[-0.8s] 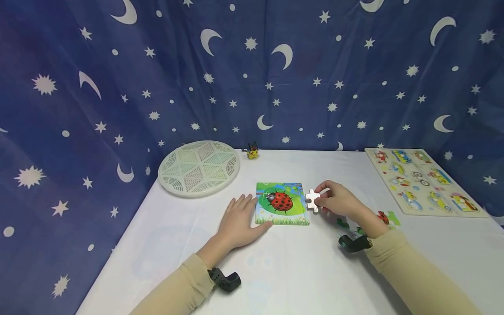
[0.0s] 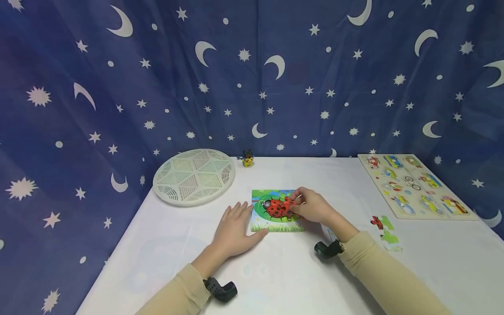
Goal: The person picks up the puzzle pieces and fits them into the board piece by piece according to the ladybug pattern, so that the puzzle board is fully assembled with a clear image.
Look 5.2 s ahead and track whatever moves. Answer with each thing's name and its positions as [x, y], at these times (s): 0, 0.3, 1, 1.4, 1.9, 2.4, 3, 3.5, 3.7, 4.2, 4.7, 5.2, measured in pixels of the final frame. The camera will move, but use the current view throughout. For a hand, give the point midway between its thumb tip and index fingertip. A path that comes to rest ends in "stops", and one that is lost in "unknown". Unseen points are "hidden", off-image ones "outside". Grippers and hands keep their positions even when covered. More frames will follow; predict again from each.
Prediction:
red ladybug-body puzzle piece: [288, 205] [280, 205] [276, 206] stops
right hand: [290, 204] [283, 205] [279, 205] [278, 206] [277, 207] [282, 205] [310, 206] [341, 209] [354, 209] [379, 220] [384, 223] [380, 222]

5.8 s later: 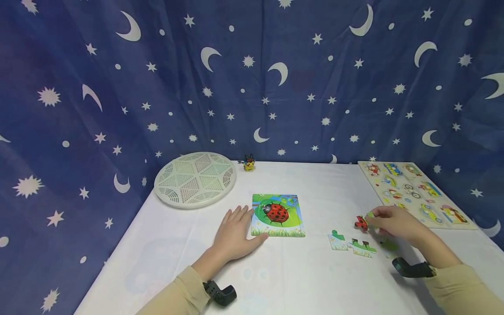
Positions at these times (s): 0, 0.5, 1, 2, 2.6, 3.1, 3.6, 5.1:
red and green puzzle piece: [364, 222] [338, 218] [324, 215] [299, 216] [294, 213] stops
right hand: [365, 220] [340, 214] [326, 212] [304, 213] [299, 211] [295, 211] [295, 211] [330, 232]

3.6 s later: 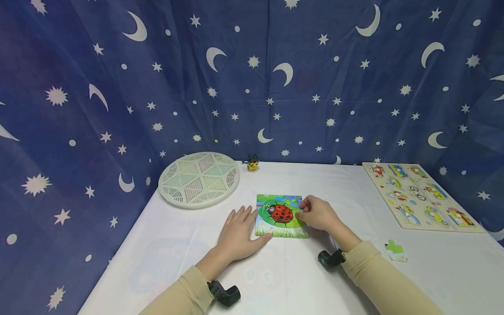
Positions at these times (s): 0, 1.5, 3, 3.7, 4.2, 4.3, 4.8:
dark green and white corner puzzle piece: [342, 243] [342, 243] [337, 237] [323, 235] [310, 225] [306, 223] [286, 225]
right hand: [299, 212] [335, 233] [335, 239] [321, 235] [306, 228] [303, 226] [286, 226]

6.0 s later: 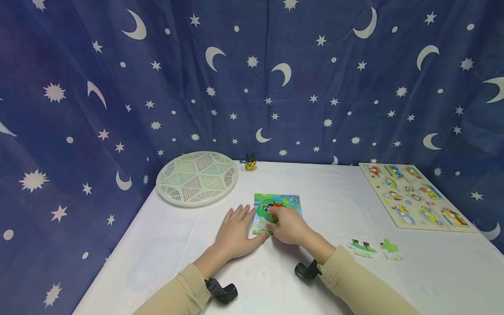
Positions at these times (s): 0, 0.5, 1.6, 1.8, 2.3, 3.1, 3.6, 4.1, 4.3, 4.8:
right hand: [265, 222] [263, 219] [266, 219] [269, 220] [288, 229] [332, 231] [357, 243] [364, 250] [363, 251] [358, 246]

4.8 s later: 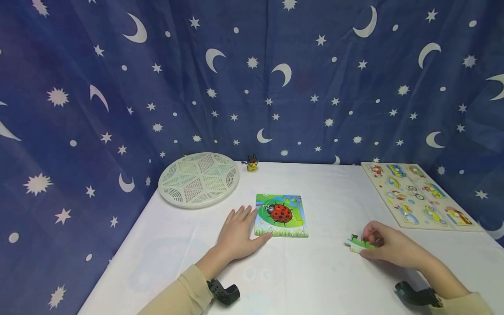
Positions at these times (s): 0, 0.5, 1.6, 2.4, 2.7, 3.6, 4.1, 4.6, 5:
grass puzzle piece with ladybug legs: [358, 244] [338, 237] [306, 226] [290, 225] [286, 225] [281, 227] stops
right hand: [360, 246] [339, 238] [307, 227] [292, 223] [290, 224] [282, 224] [279, 227] [289, 228] [305, 229]

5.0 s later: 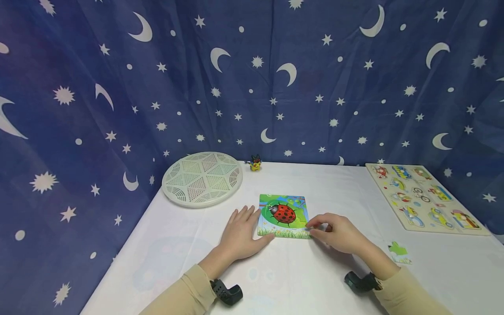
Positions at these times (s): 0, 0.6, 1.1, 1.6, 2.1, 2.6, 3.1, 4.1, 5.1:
light green corner puzzle piece: [399, 252] [399, 252] [399, 252] [399, 252] [400, 252] [390, 247] [371, 240] [333, 230] [303, 227]
right hand: [308, 230] [340, 232] [369, 235] [391, 243] [394, 254] [386, 244] [366, 239] [328, 231] [303, 223]

